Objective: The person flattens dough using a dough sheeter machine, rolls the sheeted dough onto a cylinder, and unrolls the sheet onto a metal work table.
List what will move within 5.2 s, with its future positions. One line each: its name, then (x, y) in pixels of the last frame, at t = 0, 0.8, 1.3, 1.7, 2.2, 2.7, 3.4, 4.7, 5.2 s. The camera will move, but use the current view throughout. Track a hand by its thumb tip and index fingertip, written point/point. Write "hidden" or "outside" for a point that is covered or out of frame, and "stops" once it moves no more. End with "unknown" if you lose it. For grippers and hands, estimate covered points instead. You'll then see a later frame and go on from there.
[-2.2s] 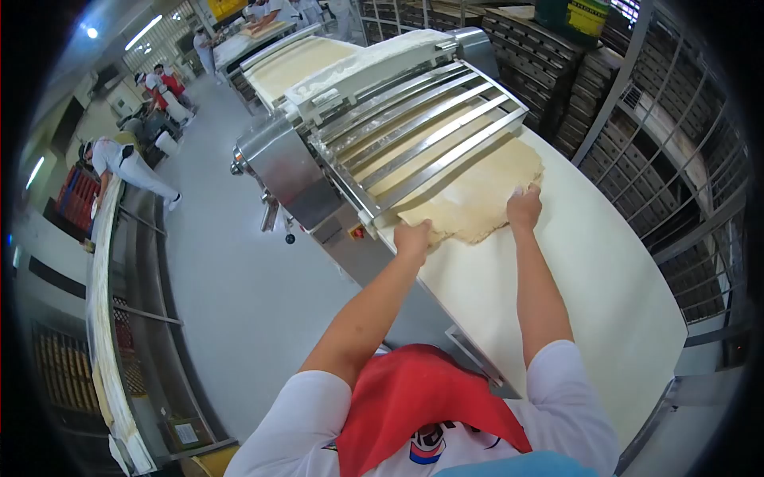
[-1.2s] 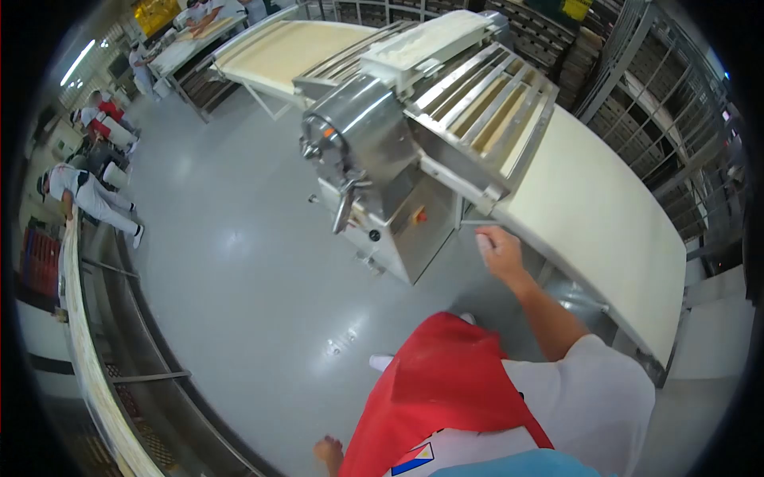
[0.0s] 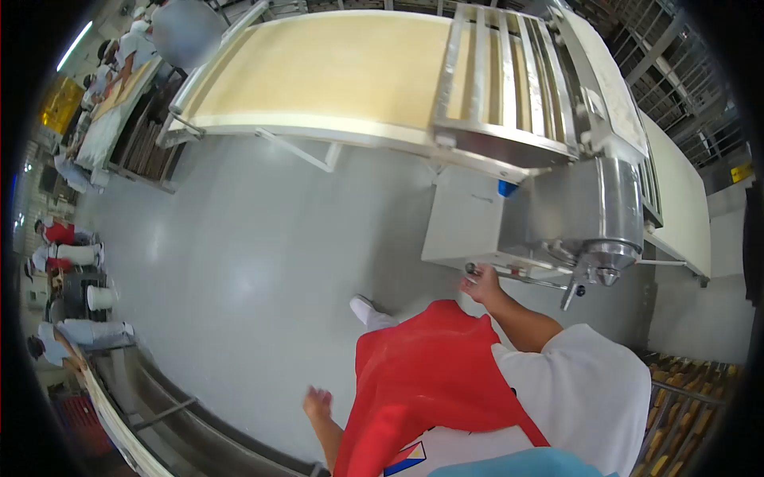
pale yellow dough sheet: (328, 69) (328, 69) (298, 71) (288, 76) (322, 68) (314, 63) (302, 64) (305, 67) (319, 66)
control lever with black knob: (470, 270) hidden hidden hidden hidden (497, 266) stops
left hand: (308, 388)/(314, 387) (233, 102)/(237, 113) (280, 89)/(293, 89) (216, 91)/(225, 88) (224, 91)/(231, 92) (229, 92)/(233, 96) (224, 92)/(230, 93) (228, 95)/(233, 96) (233, 90)/(236, 94)
right hand: (475, 264)/(469, 269) (492, 245)/(478, 232) (323, 101)/(306, 108) (396, 97)/(394, 97) (404, 90)/(409, 89) (405, 94)/(404, 94) (390, 102)/(386, 101) (386, 105)/(377, 102) (400, 110)/(396, 106)

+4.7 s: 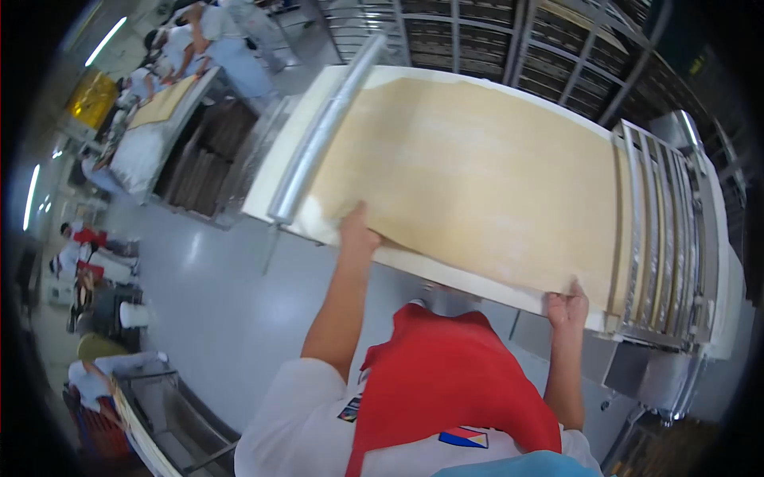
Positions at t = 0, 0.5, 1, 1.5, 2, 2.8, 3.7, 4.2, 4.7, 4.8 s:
pale yellow dough sheet: (472, 179) (492, 185) (529, 199) (564, 217) (586, 229) (621, 246) (730, 296) stops
metal rolling pin: (325, 125) (325, 125) (325, 125) (325, 125) (325, 125) (325, 125) (329, 110) (363, 97) (369, 127) (371, 130)
control lever with black knob: (604, 404) (604, 404) (604, 404) (604, 404) (604, 404) (611, 398) (605, 399) (607, 396) (580, 381) (575, 376)
left hand: (366, 204)/(368, 200) (375, 200)/(374, 200) (442, 211)/(440, 209) (493, 214)/(489, 203) (543, 229)/(539, 218) (604, 260)/(597, 252) (321, 159)/(322, 146) (359, 151)/(351, 133) (359, 173)/(349, 150) (357, 176)/(344, 154)
right hand: (576, 279)/(566, 271) (588, 291)/(583, 281) (599, 301)/(595, 289) (602, 355)/(600, 347) (610, 409)/(612, 409) (608, 393)/(606, 394) (601, 392)/(608, 399) (603, 392)/(606, 397) (575, 376)/(583, 382) (572, 369)/(578, 375)

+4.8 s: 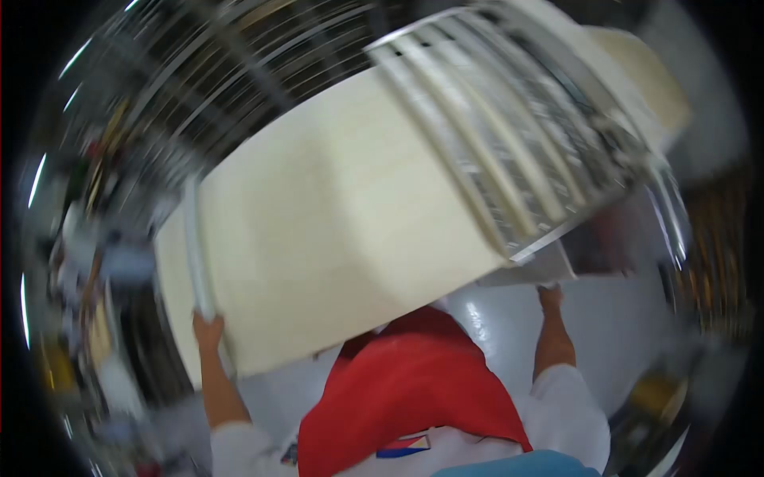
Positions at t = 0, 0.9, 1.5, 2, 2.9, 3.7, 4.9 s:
pale yellow dough sheet: (642, 78) (642, 78) (642, 78) (642, 78) (642, 78) (642, 78) (278, 246)
metal rolling pin: (201, 274) (181, 292) (183, 283) (184, 279) (183, 283) (185, 297) (184, 304)
left hand: (218, 317)/(200, 307) (209, 321)/(186, 320) (197, 303)/(178, 298) (195, 289)/(175, 284) (194, 288)/(187, 288) (191, 295)/(184, 293) (191, 283)/(180, 286)
right hand: (541, 286)/(554, 282) (514, 277)/(523, 273) (483, 304)/(491, 308) (485, 315)/(486, 324) (489, 318)/(492, 324) (494, 313)/(493, 313) (501, 323)/(500, 321)

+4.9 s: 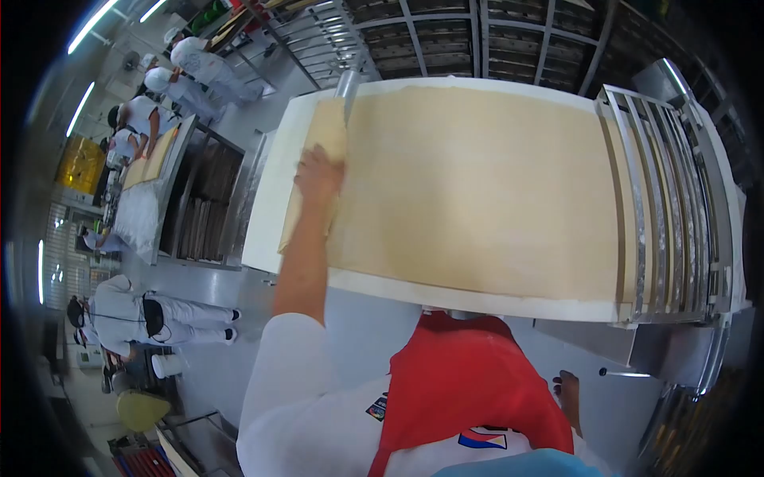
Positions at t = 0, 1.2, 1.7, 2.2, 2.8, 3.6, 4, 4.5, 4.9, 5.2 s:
pale yellow dough sheet: (460, 191) (446, 196) (442, 193) (443, 195) (438, 193) (479, 197) (433, 184) (369, 175) (320, 168) (310, 166)
left hand: (338, 163)/(319, 157) (292, 163)/(281, 172) (294, 163)/(274, 174) (294, 167)/(274, 176) (287, 175)/(267, 178) (286, 173)/(281, 168) (285, 172)/(287, 172) (292, 164)/(276, 168) (283, 170)/(272, 173) (282, 168)/(274, 172)
right hand: (563, 372)/(560, 371) (571, 366)/(569, 368) (565, 374)/(564, 371) (569, 369)/(567, 368) (566, 374)/(565, 370) (561, 376)/(560, 373) (582, 381)/(579, 380) (617, 366)/(614, 364) (614, 365)/(608, 363) (614, 364)/(607, 363)

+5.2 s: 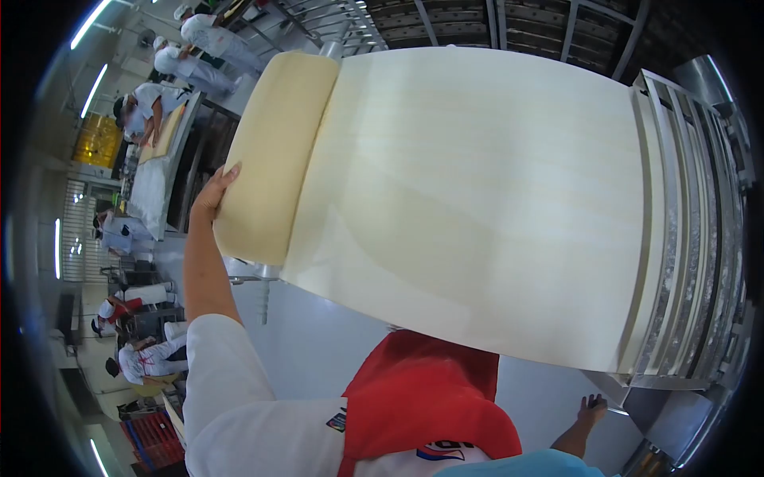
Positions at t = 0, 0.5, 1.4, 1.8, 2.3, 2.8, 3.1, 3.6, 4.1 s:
pale yellow dough sheet: (275, 159) (276, 155) (259, 130) (259, 139) (240, 157) (212, 182) (219, 174) (215, 166) (165, 211)
left hand: (238, 166)/(240, 165) (225, 162)/(239, 168) (245, 172)/(246, 160) (251, 163)/(228, 147) (241, 182)/(216, 154) (223, 198)/(203, 166) (210, 173)/(216, 157) (197, 158)/(215, 144) (148, 209)/(161, 191)
right hand: (605, 399)/(600, 395) (604, 400)/(599, 396) (597, 447)/(605, 454) (645, 400)/(649, 400) outside (321, 334)/(329, 289) (220, 164)/(237, 150) (204, 133)/(218, 123) (153, 188)/(165, 176)

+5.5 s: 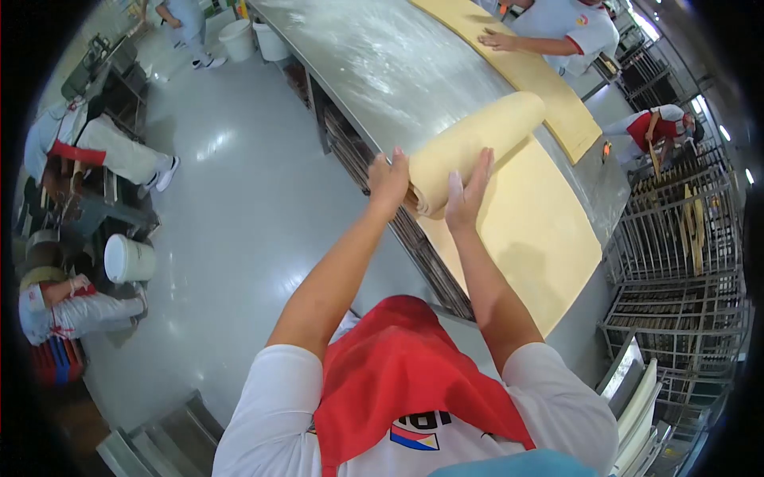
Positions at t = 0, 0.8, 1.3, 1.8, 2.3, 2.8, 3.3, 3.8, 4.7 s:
pale yellow dough sheet: (489, 173) (367, 33) (322, 4) outside outside (369, 91) (369, 91) (369, 91) (443, 158)
left hand: (403, 154)/(380, 153) (282, 28)/(293, 37) (273, 6)/(268, 11) outside outside outside outside (321, 22)/(342, 15) (513, 131)/(526, 124)
right hand: (452, 172)/(486, 151) (338, 25)/(360, 20) outside outside outside outside (172, 142)/(170, 150) (220, 147)/(225, 154) (419, 248)/(421, 251)

